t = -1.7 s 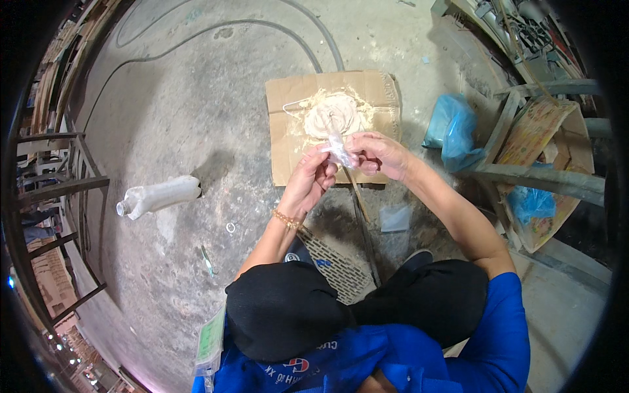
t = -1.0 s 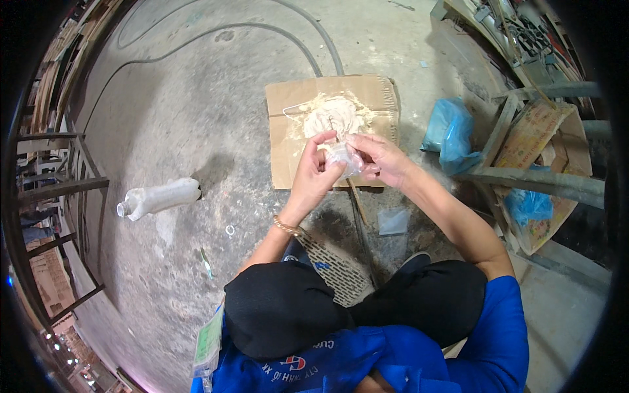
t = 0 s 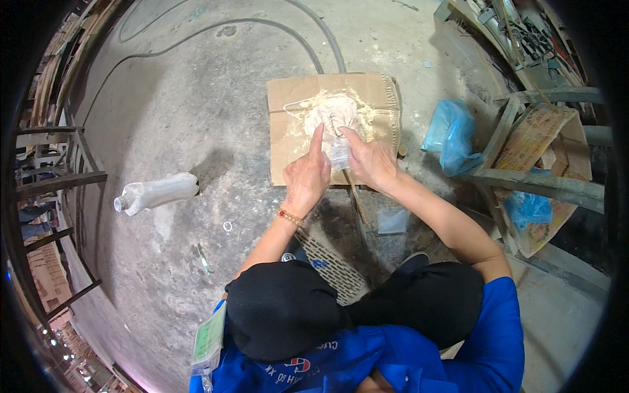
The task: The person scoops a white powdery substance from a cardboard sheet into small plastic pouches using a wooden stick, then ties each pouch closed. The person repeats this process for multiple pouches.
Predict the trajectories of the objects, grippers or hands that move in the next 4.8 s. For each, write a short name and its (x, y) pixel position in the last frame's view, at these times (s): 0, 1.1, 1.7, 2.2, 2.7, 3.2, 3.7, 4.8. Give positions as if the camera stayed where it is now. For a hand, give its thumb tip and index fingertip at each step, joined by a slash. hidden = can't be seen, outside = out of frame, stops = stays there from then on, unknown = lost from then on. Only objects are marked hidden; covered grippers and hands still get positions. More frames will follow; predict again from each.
small clear plastic pouch: (339, 153) (340, 184) (319, 145) (324, 153) (261, 175) (295, 170) (288, 171) (292, 168)
wooden stick: (350, 179) (350, 179) (350, 179) (350, 179) (343, 168) (364, 137) (371, 122) (357, 130)
left hand: (325, 164)/(317, 125) (340, 164)/(336, 137) (304, 126)/(327, 125) (310, 137)/(333, 135) (250, 163)/(266, 157) (280, 160)/(298, 156) (278, 160)/(295, 155) (283, 158)/(299, 157)
right hand: (351, 157)/(344, 128) (339, 186)/(336, 188) (337, 165)/(324, 149) (335, 162)/(332, 148) (356, 183)/(363, 170) (375, 154)/(367, 141) (392, 146)/(382, 134) (373, 146)/(362, 137)

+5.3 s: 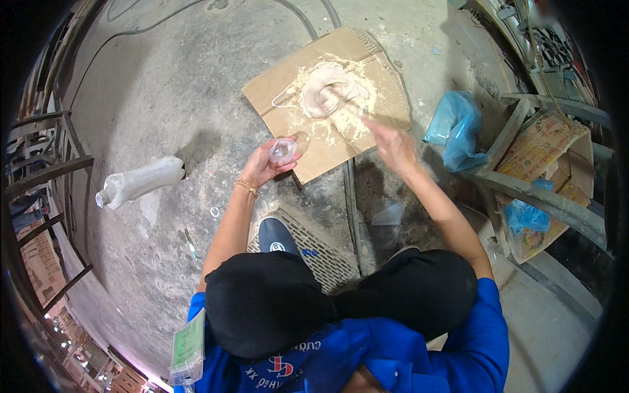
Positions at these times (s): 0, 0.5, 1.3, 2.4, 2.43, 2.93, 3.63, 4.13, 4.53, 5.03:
small clear plastic pouch: (282, 151) (292, 131) (292, 126) (289, 125) (291, 124) (289, 123) (296, 118) (301, 116) stops
wooden stick: (358, 111) (373, 120) (394, 92) (368, 121) (373, 118) (376, 105) (365, 122) (411, 83) (440, 55) (437, 52)
cardboard sheet with paste: (329, 102) (341, 84) stops
left hand: (278, 136)/(294, 138) (283, 118)/(300, 113) (283, 114)/(300, 113) (279, 114)/(299, 112) (279, 114)/(299, 112) (278, 114)/(299, 112) (284, 114)/(303, 111) (287, 110)/(302, 102) (285, 107)/(297, 97) (287, 108)/(298, 99)
right hand: (378, 131)/(366, 120) (395, 142)/(387, 129) (413, 114)/(405, 102) (392, 143)/(388, 131) (393, 144)/(388, 132) (396, 132)/(390, 120) (383, 135)/(375, 130) (444, 108)/(436, 111) (491, 97)/(479, 92) (488, 91)/(476, 88)

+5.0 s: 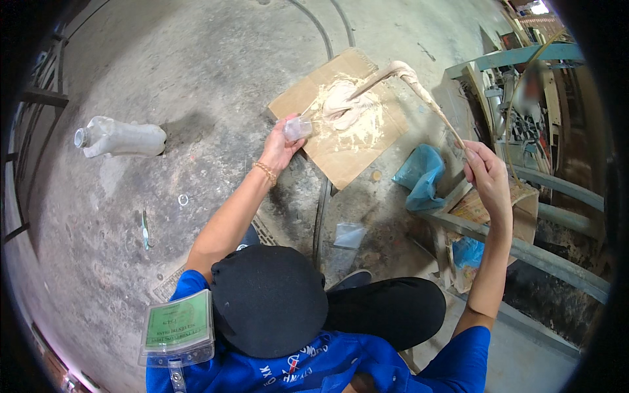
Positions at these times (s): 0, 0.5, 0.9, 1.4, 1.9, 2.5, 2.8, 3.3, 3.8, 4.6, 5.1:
small clear plastic pouch: (298, 129) (301, 119) (292, 127) (288, 128) (288, 129) (289, 127) (290, 124) (303, 118) (317, 116) (325, 115) (326, 116)
wooden stick: (442, 116) (427, 125) (368, 129) (355, 137) (368, 133) (350, 150) (372, 148) (434, 138) (428, 146) (411, 149) (401, 149)
left hand: (286, 119)/(297, 114) (287, 110)/(297, 105) (280, 116)/(291, 114) (279, 118)/(288, 115) (277, 117)/(288, 115) (280, 117)/(292, 113) (280, 116)/(293, 112) (293, 109)/(305, 104) (305, 104)/(324, 100) (314, 100)/(334, 97) (316, 100)/(337, 99)
right hand: (469, 151)/(460, 147) (457, 156)/(447, 151) (381, 152)/(375, 142) (369, 157)/(363, 149) (380, 153)/(376, 145) (367, 167)/(358, 160) (389, 167)/(379, 161) (455, 168)/(441, 166) (458, 177)/(440, 176) (441, 174)/(424, 177) (426, 178)/(420, 174)

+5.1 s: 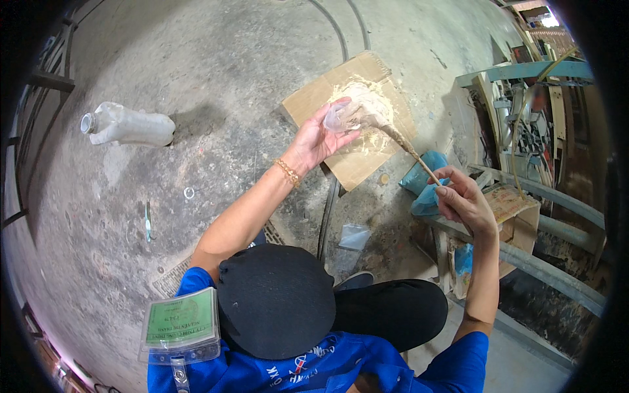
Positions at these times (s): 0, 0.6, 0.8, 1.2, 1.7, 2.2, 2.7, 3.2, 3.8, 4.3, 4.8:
small clear plastic pouch: (341, 117) (339, 117) (341, 118) (345, 120) (345, 118) (342, 122) (338, 126) (339, 132) (312, 148) (310, 147) (313, 136)
wooden stick: (415, 155) (420, 149) (417, 153) (415, 154) (410, 153) (405, 153) (398, 153) (396, 156) (372, 147) (361, 140) (394, 154)
left hand: (332, 101)/(353, 101) (329, 101)/(350, 99) (331, 100)/(353, 99) (336, 101)/(359, 101) (332, 102)/(354, 101) (330, 105)/(351, 102) (327, 117)/(349, 114) (330, 122)/(349, 121) (306, 135)/(322, 134) (303, 135)/(320, 135) (303, 122)/(321, 122)
right hand: (438, 185)/(432, 181) (442, 176)/(430, 177) (441, 176)/(426, 180) (437, 175)/(422, 180) (433, 175)/(420, 177) (431, 176)/(417, 178) (422, 177)/(416, 171) (415, 178)/(401, 176) (388, 166)/(382, 153) (375, 157)/(368, 147) (419, 179)/(410, 164)

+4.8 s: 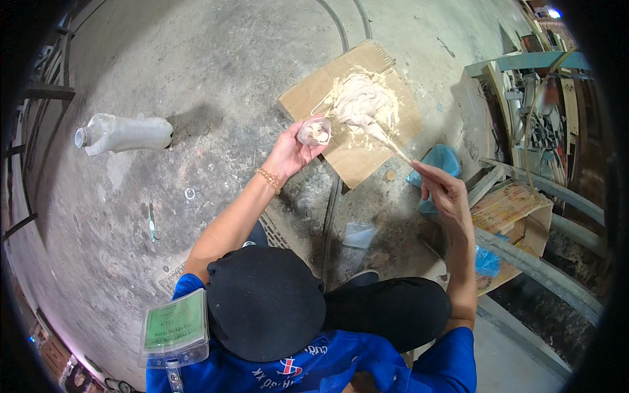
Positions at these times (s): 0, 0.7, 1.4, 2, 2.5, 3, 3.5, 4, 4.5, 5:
small clear plastic pouch: (314, 132) (321, 126) (329, 127) (330, 131) (324, 127) (312, 130) (335, 195) (333, 218) (344, 197) (354, 188)
wooden stick: (398, 151) (410, 159) (394, 169) (405, 168) (402, 167) (404, 158) (380, 162) stops
left hand: (304, 118)/(322, 117) (306, 111)/(329, 106) (317, 108)/(341, 105) (322, 119)/(343, 114) (315, 119)/(334, 111) (302, 126)/(321, 119) (334, 174)/(349, 184) (334, 198)/(345, 209) (332, 182)/(345, 197) (340, 183)/(342, 187)
right hand: (425, 178)/(416, 162) (442, 187)/(431, 169) (419, 192)/(408, 179) (432, 194)/(426, 176) (429, 195)/(423, 176) (424, 186)/(419, 170) (352, 179)/(344, 174) (339, 204)/(341, 210) (365, 185)/(356, 184) (373, 178)/(364, 172)

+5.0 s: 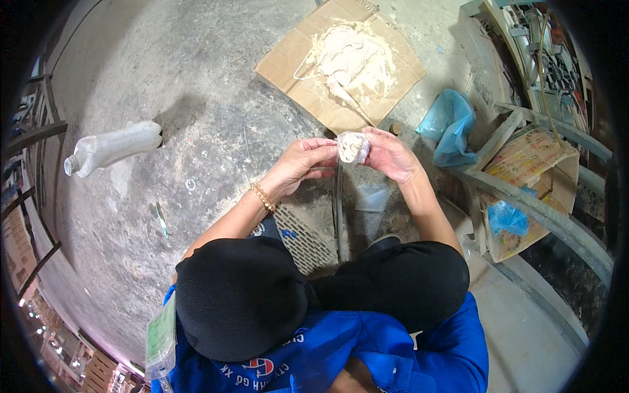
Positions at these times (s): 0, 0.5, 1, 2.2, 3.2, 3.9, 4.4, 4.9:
small clear plastic pouch: (352, 148) (349, 147) (352, 141) (321, 132) (320, 156) (316, 128) (325, 138) (311, 130)
left hand: (334, 145)/(339, 149) (333, 143)/(337, 146) (330, 124)/(331, 127) (326, 102)/(352, 129) (330, 142)/(361, 158) (319, 101)/(322, 111) (327, 108)/(339, 117) (318, 100)/(317, 136)
right hand: (371, 134)/(360, 129) (369, 130)/(358, 127) (372, 126)/(363, 129) (346, 115)/(334, 102) (315, 109)/(313, 109) (325, 90)/(322, 91) (324, 103)/(316, 117) (409, 86)/(377, 90)

